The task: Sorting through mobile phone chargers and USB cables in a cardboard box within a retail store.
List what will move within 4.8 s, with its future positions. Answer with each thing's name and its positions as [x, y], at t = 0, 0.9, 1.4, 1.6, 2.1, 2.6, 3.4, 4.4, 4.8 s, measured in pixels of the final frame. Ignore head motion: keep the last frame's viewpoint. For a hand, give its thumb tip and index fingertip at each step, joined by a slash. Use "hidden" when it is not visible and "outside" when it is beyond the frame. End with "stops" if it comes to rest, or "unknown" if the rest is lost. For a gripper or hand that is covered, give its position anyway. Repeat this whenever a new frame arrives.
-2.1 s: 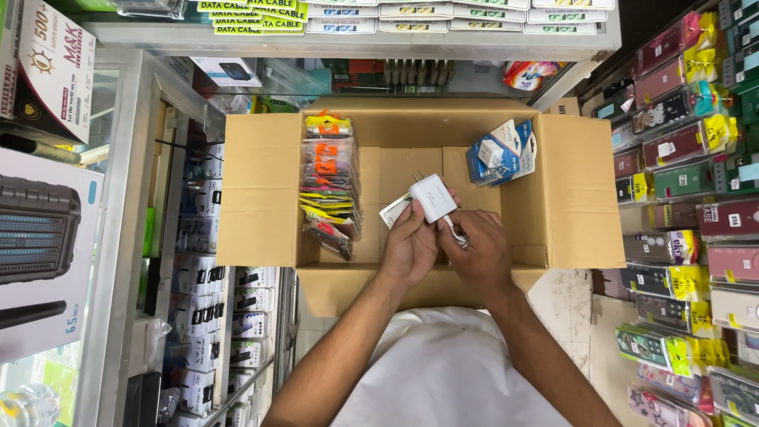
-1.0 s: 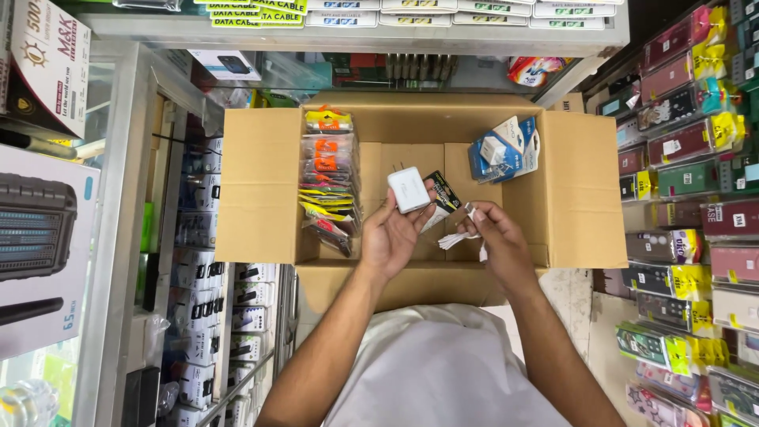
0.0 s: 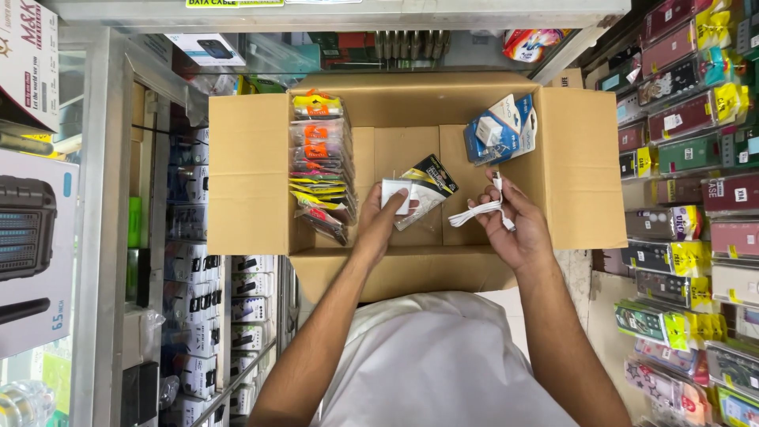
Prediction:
white wall charger: [396, 196] [398, 207] [404, 191] [407, 189] [411, 179] [388, 157] [411, 159] [433, 206] [427, 206]
coiled white USB cable: [479, 211] [484, 216] [482, 219] [494, 217] [461, 243] stops
clear plastic blister tray: [417, 206] [417, 200] [431, 212] [428, 215] [445, 207] [436, 209] stops
left hand: [403, 191]/[402, 185] [406, 220]/[400, 212] [409, 210]/[406, 189] [409, 209]/[411, 177] [418, 205]/[422, 169] [411, 176]/[399, 157] [412, 183]/[407, 134] [430, 232]/[445, 184] [440, 227]/[435, 186]
right hand: [508, 181]/[490, 173] [507, 195]/[490, 188] [501, 195]/[488, 186] [511, 189]/[500, 178] [467, 212]/[449, 199] [464, 207]/[442, 205] [476, 200]/[447, 206] [475, 205]/[454, 212] [473, 206]/[449, 211]

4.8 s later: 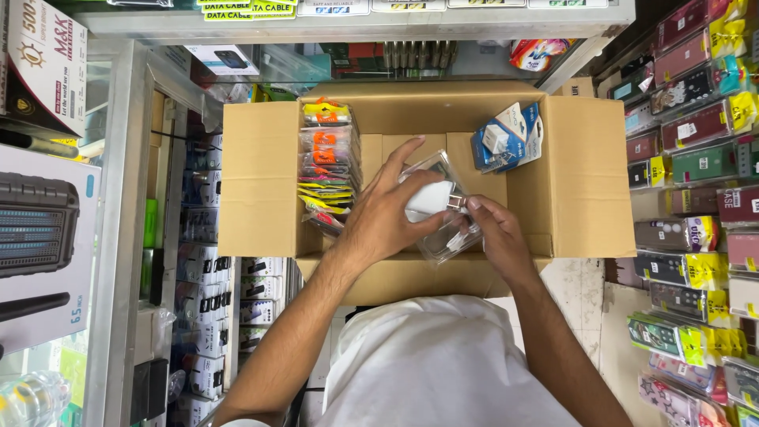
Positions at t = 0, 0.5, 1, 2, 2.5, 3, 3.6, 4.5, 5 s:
white wall charger: [429, 199] [432, 185] [428, 172] [427, 177] [431, 176] [426, 173] stops
coiled white USB cable: [460, 237] [460, 234] [458, 222] [481, 204] [466, 198] [450, 205] [442, 211] [417, 223] [420, 224]
clear plastic blister tray: [440, 209] [437, 201] [435, 186] [432, 193] [436, 192] [427, 188] stops
left hand: [442, 220]/[437, 180] [412, 193]/[417, 178] [419, 183]/[425, 176] [418, 184]/[425, 181] [422, 182]/[428, 177] [413, 178]/[419, 165] [408, 176]/[420, 162] [403, 177]/[416, 172] [404, 176]/[417, 170]
right hand: [475, 201]/[452, 207] [478, 197]/[455, 199] [484, 188]/[460, 189] [499, 198]/[492, 173] [486, 191]/[486, 175] [473, 195]/[470, 185] [470, 203]/[469, 186] [425, 234]/[427, 212] [426, 236]/[426, 216]

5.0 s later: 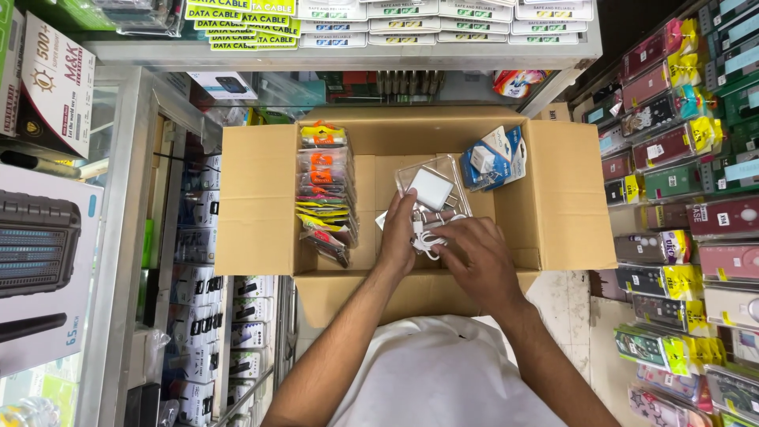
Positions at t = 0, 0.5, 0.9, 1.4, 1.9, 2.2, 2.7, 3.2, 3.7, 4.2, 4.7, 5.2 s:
white wall charger: [431, 189] [436, 188] [445, 185] [451, 181] [444, 183] [441, 186] [439, 186] [438, 186] [439, 186] [437, 190] [441, 191] [450, 192]
coiled white USB cable: [431, 238] [435, 239] [439, 232] [442, 224] [443, 224] [440, 226] [438, 228] [434, 228] [437, 227] stops
clear plastic blister tray: [433, 203] [436, 205] [446, 200] [452, 197] [445, 197] [441, 200] [439, 201] [438, 200] [439, 200] [437, 204] [441, 204] [449, 206]
left hand: [412, 192]/[423, 185] [417, 191]/[428, 181] [411, 195]/[435, 197] [437, 237]/[429, 196] [429, 233]/[425, 200] [429, 226]/[424, 205] [424, 226]/[418, 203] [424, 228]/[424, 209] [427, 230]/[432, 213] [422, 233]/[430, 220] [429, 228]/[421, 215] [436, 227]/[415, 195]
right hand: [436, 250]/[436, 230] [448, 236]/[445, 219] [455, 228]/[452, 217] [460, 225]/[457, 216] [457, 227]/[453, 216] [454, 229]/[450, 217] [451, 226]/[447, 218] [452, 224]/[446, 216] [452, 223]/[445, 217] [451, 226]/[445, 220] [454, 228]/[448, 223] [449, 226]/[445, 215]

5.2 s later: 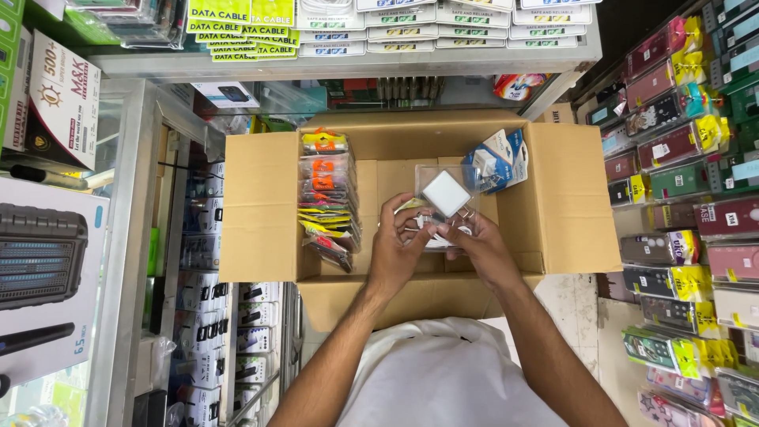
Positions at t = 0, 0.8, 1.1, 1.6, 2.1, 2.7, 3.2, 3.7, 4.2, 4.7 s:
left hand: [432, 229]/[411, 196] [417, 219]/[419, 205] [416, 218]/[414, 200] [416, 213]/[426, 211] [415, 214]/[423, 216] [416, 215]/[419, 200] [413, 213]/[414, 198] [416, 219]/[421, 207] [418, 218]/[421, 211] [420, 213]/[425, 211]
right hand: [445, 227]/[441, 216] [442, 230]/[444, 221] [439, 230]/[440, 216] [439, 227]/[442, 216] [436, 229]/[438, 217] [442, 223]/[442, 197] [440, 223]/[440, 200] [451, 217]/[450, 194] [446, 222]/[449, 197] [460, 204]/[455, 189]

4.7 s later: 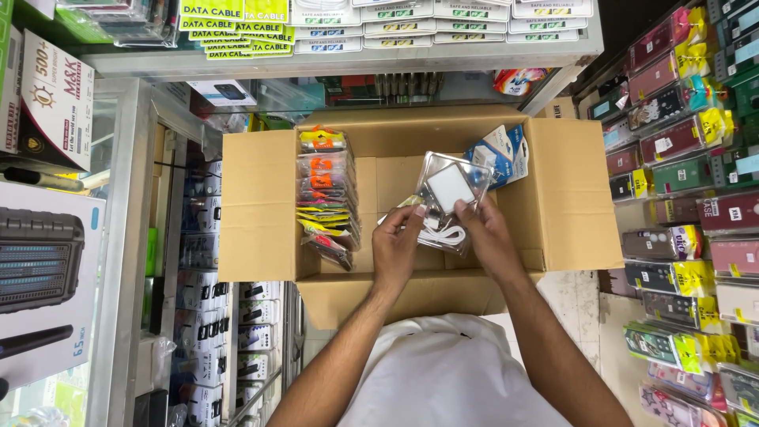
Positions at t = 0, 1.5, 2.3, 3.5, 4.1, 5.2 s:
white wall charger: [451, 189] [449, 190] [448, 189] [452, 188] [479, 193] [516, 198]
coiled white USB cable: [442, 235] [445, 234] [446, 232] [450, 230] [466, 231] [498, 234]
clear plastic blister tray: [451, 203] [451, 205] [450, 204] [454, 204] [477, 209] [510, 213]
realme charger backing card: [403, 205] [403, 205] [403, 205] [403, 205] [403, 205] [432, 192]
left hand: [420, 212]/[425, 211] [422, 216]/[426, 206] [427, 217]/[433, 211] [431, 224]/[430, 211] [405, 213]/[407, 204] [403, 216]/[400, 205]
right hand: [461, 203]/[455, 188] [461, 193]/[450, 183] [459, 190]/[451, 180] [473, 200]/[463, 190] [492, 204]/[486, 195] [529, 210]/[522, 200]

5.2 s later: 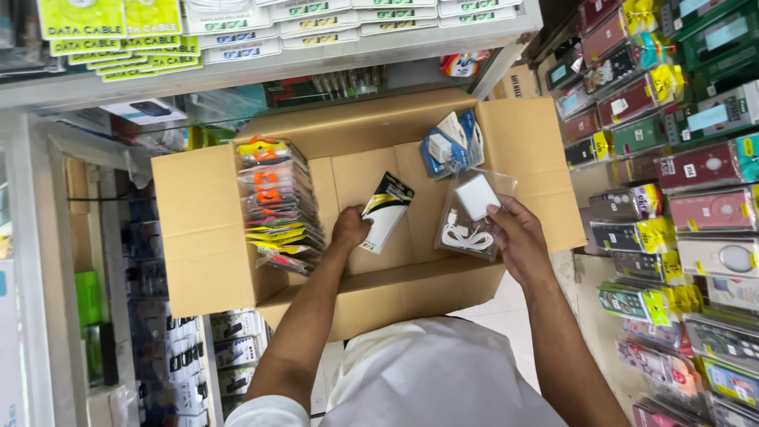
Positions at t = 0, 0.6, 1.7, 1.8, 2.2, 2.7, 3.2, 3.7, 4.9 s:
white wall charger: [478, 197] [430, 196] [427, 195] [430, 194] [438, 183] [450, 186] [473, 195] [473, 189] [412, 144]
coiled white USB cable: [465, 237] [432, 239] [422, 236] [423, 235] [437, 225] [442, 231] [473, 244] [475, 237] [405, 192]
clear plastic blister tray: [474, 213] [432, 212] [428, 209] [430, 208] [437, 200] [449, 204] [473, 214] [474, 209] [408, 165]
realme charger backing card: [384, 212] [327, 274] [265, 375] [269, 367] [296, 333] [297, 335] [306, 325] [310, 324] [316, 330]
left hand: [371, 222]/[366, 211] [350, 246]/[335, 219] [352, 254]/[335, 217] [351, 253]/[315, 214] [353, 251]/[339, 223] [351, 253]/[340, 228] [352, 253]/[342, 229] [352, 252]/[343, 230] [362, 256]/[359, 232]
right hand: [493, 209]/[485, 197] [448, 202]/[439, 197] [465, 184]/[424, 182] [468, 186]/[426, 181] [472, 184]/[430, 172] [473, 188]/[422, 177] [517, 198]/[433, 191] [485, 197]/[433, 187] [425, 151]/[422, 156]

